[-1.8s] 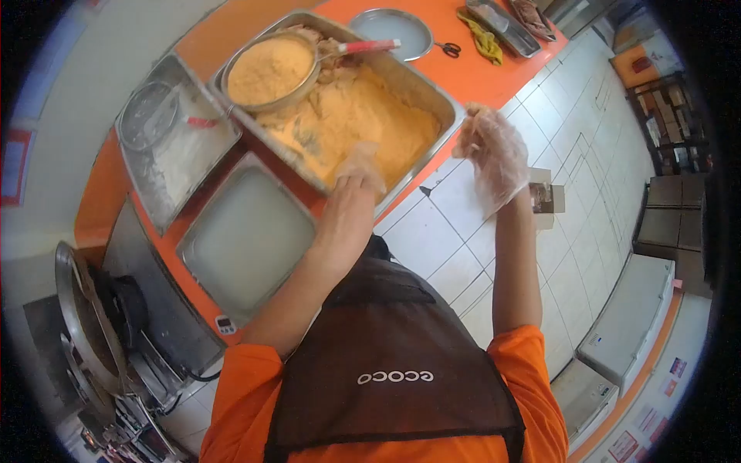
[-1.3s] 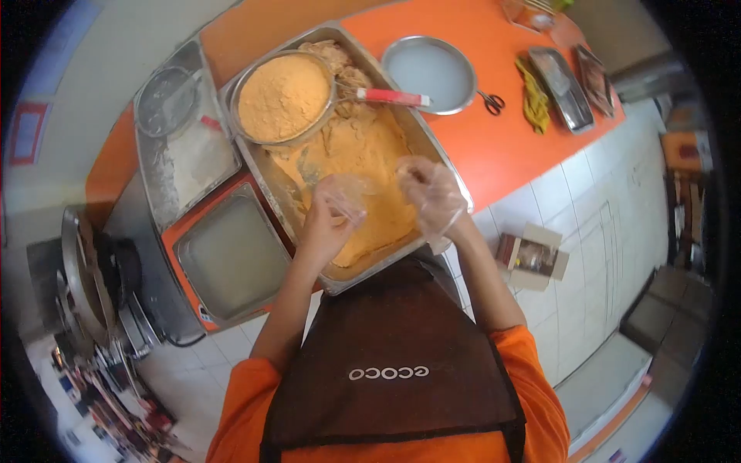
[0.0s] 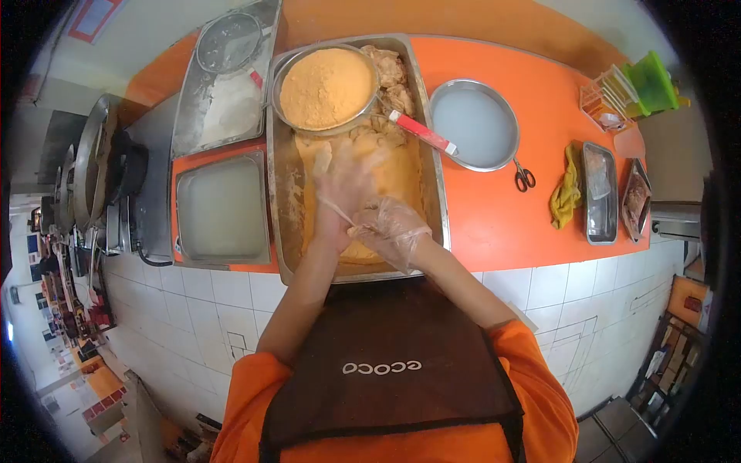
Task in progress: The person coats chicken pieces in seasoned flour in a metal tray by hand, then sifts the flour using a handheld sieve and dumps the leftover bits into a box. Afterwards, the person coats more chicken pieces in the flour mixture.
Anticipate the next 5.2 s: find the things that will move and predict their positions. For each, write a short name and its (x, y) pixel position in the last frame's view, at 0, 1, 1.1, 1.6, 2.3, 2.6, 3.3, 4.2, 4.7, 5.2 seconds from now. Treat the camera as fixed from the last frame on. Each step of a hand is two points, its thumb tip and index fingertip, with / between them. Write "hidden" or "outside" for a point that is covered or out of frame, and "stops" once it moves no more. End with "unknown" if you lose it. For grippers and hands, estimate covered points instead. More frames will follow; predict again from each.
flour-coated chicken piece: hidden hidden hidden (330, 180) (345, 173) (345, 180) (345, 196) (343, 145) stops
left hand: (324, 169)/(356, 157) (294, 180)/(315, 174) (288, 190)/(308, 180) (266, 196)/(291, 184) (259, 194)/(281, 184) (258, 194)/(276, 181) (238, 204)/(259, 189) (281, 204)/(292, 189) (307, 203)/(307, 188) (303, 220)/(303, 203)
right hand: (362, 235)/(360, 229) (368, 146)/(371, 138) (361, 154)/(363, 143) (332, 189)/(330, 180) (357, 174)/(354, 164) (363, 148)/(366, 141) (354, 192)/(349, 179) (362, 169)/(372, 164) (366, 192)/(366, 185) (395, 128)/(395, 117)

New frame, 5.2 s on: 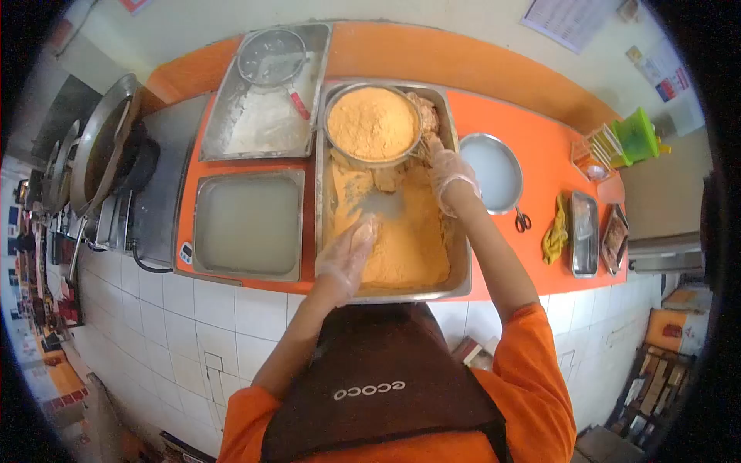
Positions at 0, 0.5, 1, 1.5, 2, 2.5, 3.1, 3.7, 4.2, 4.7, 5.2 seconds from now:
metal sieve with red handle (orange flour): (373, 123) (385, 141) (391, 157) (390, 150) (393, 147) (394, 139) (389, 147) (392, 148) (389, 154) (387, 151) (394, 145)
left hand: (367, 240)/(363, 224) (247, 313)/(258, 294) (248, 390)/(253, 380) (280, 412)/(286, 411) (296, 418)/(301, 417) (300, 415)/(305, 417) (307, 419)/(305, 418) (300, 414)/(305, 414) (303, 423)/(308, 423) (309, 423)/(307, 422) (307, 418)/(305, 418)
right hand: (434, 170)/(434, 161) (404, 215)/(403, 204) (410, 226)/(411, 232) (398, 211)/(404, 220) (402, 206)/(405, 215) (394, 202)/(400, 206) (392, 218)/(400, 222) (387, 194)/(396, 203) (390, 205)/(395, 218) (391, 206)/(396, 219) (394, 199)/(399, 208)

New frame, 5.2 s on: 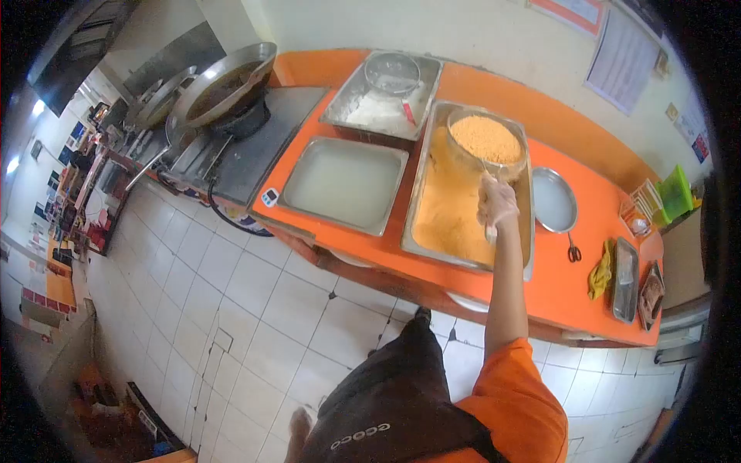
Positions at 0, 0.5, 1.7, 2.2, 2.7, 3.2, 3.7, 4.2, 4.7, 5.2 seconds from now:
right hand: (483, 175)/(484, 186) (489, 163)/(490, 176) (486, 169)/(485, 183) (476, 172)/(480, 180) (485, 178)/(486, 192) (490, 160)/(493, 177) (490, 169)/(492, 182) (491, 165)/(492, 181) (486, 168)/(488, 181) (482, 177)/(486, 193)

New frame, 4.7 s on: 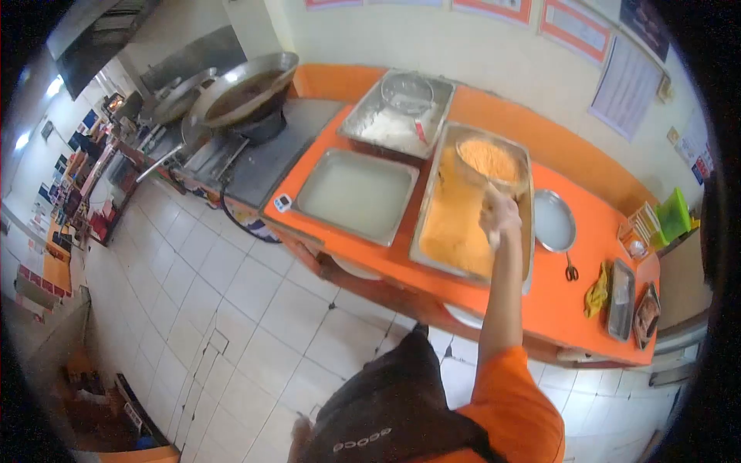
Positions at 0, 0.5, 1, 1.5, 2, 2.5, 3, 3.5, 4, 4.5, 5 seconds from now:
right hand: (491, 185)/(492, 197) (487, 194)/(490, 209) (493, 190)/(495, 206) (488, 195)/(491, 211) (492, 189)/(495, 202) (488, 194)/(491, 204) (480, 193)/(483, 204) (486, 201)/(490, 207) (484, 197)/(486, 209) (491, 192)/(495, 206) (486, 200)/(487, 211)

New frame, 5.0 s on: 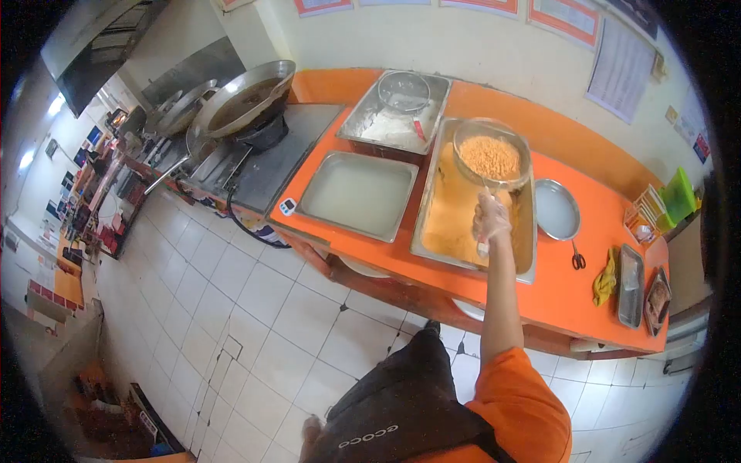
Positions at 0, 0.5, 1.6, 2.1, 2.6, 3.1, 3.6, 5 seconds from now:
right hand: (483, 190)/(484, 201) (485, 186)/(488, 199) (484, 191)/(487, 198) (487, 185)/(488, 192) (490, 175)/(492, 187) (488, 190)/(490, 202) (489, 183)/(492, 193) (498, 179)/(500, 188)

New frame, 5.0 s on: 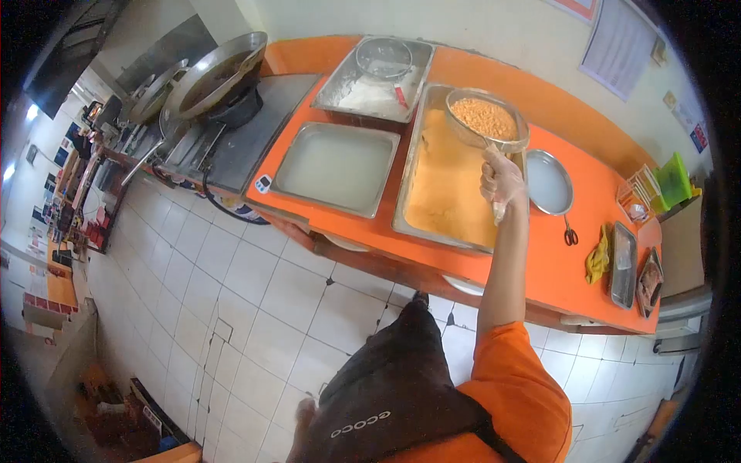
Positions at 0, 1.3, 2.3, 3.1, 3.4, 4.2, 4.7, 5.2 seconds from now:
metal sieve with red handle (orange flour): (486, 119) (485, 122) (555, 452) (513, 424) (512, 424) (539, 441) (577, 215) (461, 110)
left hand: (317, 406)/(314, 408) (314, 375)/(311, 376) (361, 348)/(360, 347) (388, 372)/(382, 369) (382, 363)/(375, 367) (362, 376)/(354, 376) (330, 347)/(332, 344) (314, 290)/(318, 292)
right hand: (488, 150)/(490, 160) (484, 162)/(487, 169) (522, 462)/outside (486, 431)/(495, 429) (483, 431)/(494, 430) (503, 445)/(506, 445) (556, 293)/(563, 288) (495, 153)/(496, 156)

